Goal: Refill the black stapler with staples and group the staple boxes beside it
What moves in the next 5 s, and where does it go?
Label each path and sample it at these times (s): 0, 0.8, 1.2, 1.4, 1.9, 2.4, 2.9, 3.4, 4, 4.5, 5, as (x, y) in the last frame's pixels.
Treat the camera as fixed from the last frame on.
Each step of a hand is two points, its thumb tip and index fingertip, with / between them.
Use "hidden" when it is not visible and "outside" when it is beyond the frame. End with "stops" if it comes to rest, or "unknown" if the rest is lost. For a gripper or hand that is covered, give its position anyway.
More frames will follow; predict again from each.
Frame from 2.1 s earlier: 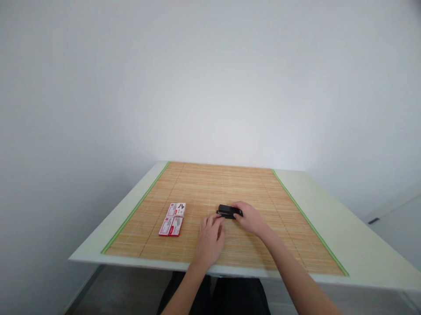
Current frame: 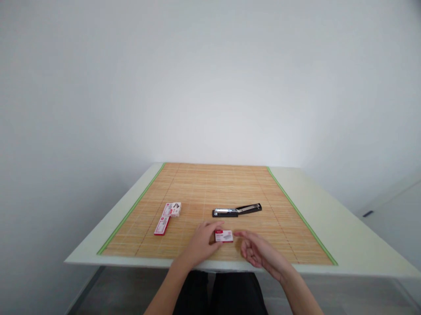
black stapler: (236, 211) (236, 211) (236, 211) (236, 211) (236, 211) (236, 211) (236, 211) (236, 211) (242, 224) stops
red and white staple box: (224, 235) (237, 234) (235, 234) (234, 234) (228, 234) (234, 233) stops
strip of metal staples: hidden hidden hidden hidden (227, 232) (243, 232) (235, 233) (234, 232) (226, 222) (227, 223) hidden
left hand: (220, 243)/(225, 223) (228, 246)/(228, 227) (224, 241)/(225, 233) (221, 241)/(224, 232) (221, 241)/(224, 232) (221, 241)/(223, 232) (232, 244)/(233, 231) (219, 220)/(217, 210) (224, 231)/(223, 223) stops
right hand: (243, 233)/(234, 236) (252, 228)/(246, 230) (241, 241)/(237, 231) (240, 239)/(236, 226) (230, 232)/(229, 234) (247, 234)/(249, 236) (239, 242)/(235, 234) (234, 234)/(233, 231) (229, 223)/(228, 223) (236, 224)/(235, 229) (264, 214)/(265, 210)

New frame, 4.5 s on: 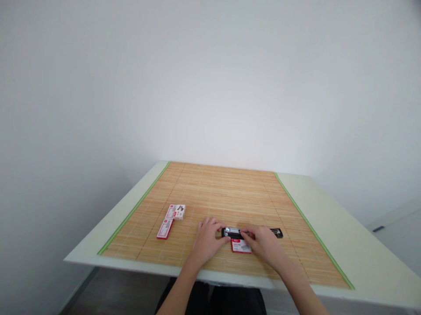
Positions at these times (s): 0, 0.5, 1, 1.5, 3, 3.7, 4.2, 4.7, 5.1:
black stapler: (250, 234) (251, 234) (238, 230) (239, 229) (244, 237) stops
red and white staple box: (171, 212) (171, 212) (171, 212) (171, 212) (171, 212) (170, 212) (167, 205) (233, 240) (235, 241)
left hand: (230, 239)/(228, 230) (230, 239)/(228, 230) (231, 239)/(228, 231) (229, 235)/(228, 228) (240, 261)/(240, 236) (176, 212)/(174, 208) (175, 209)/(171, 197) (239, 257)/(236, 235) (238, 261)/(238, 236)
right hand: (244, 234)/(241, 239) (275, 226)/(275, 221) (238, 224)/(242, 223) (243, 232)/(240, 229) (245, 234)/(242, 240) (256, 230)/(247, 228) (253, 232)/(246, 227) (247, 234)/(244, 228) (247, 235)/(243, 230)

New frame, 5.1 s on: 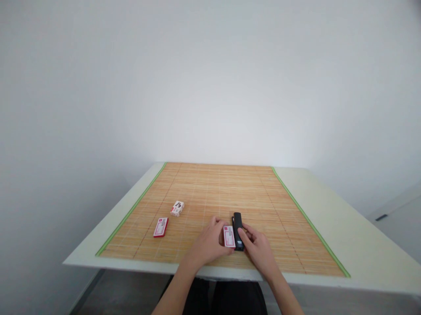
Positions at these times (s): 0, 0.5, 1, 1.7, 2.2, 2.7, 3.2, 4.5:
red and white staple box: (160, 227) (160, 227) (165, 227) (229, 236) stops
small white staple box: (178, 208) (178, 208) (178, 208) (178, 208) (177, 206) (198, 213) (216, 218) (228, 217)
left hand: (232, 255)/(231, 232) (223, 260)/(219, 215) (167, 236)/(170, 219) (232, 251)/(233, 230) (183, 204)/(182, 200) (196, 207)/(195, 208) (214, 211)/(217, 210) (220, 220)/(227, 229)
right hand: (241, 229)/(238, 225) (243, 228)/(240, 221) (242, 229)/(239, 223) (240, 230)/(239, 223) (243, 228)/(241, 221) (242, 229)/(240, 223) (238, 238)/(239, 230) (234, 252)/(243, 230)

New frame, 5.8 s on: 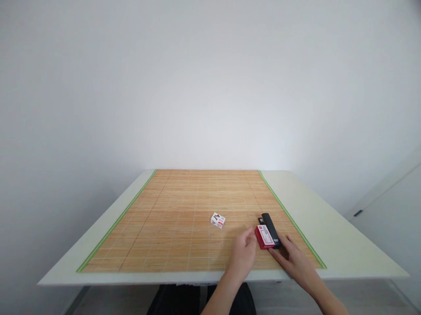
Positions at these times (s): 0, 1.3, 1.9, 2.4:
small white staple box: (218, 220) (257, 219) stops
left hand: (255, 234)/(255, 228) (256, 220)/(259, 229) (267, 229)/(256, 219) (261, 234)/(259, 220)

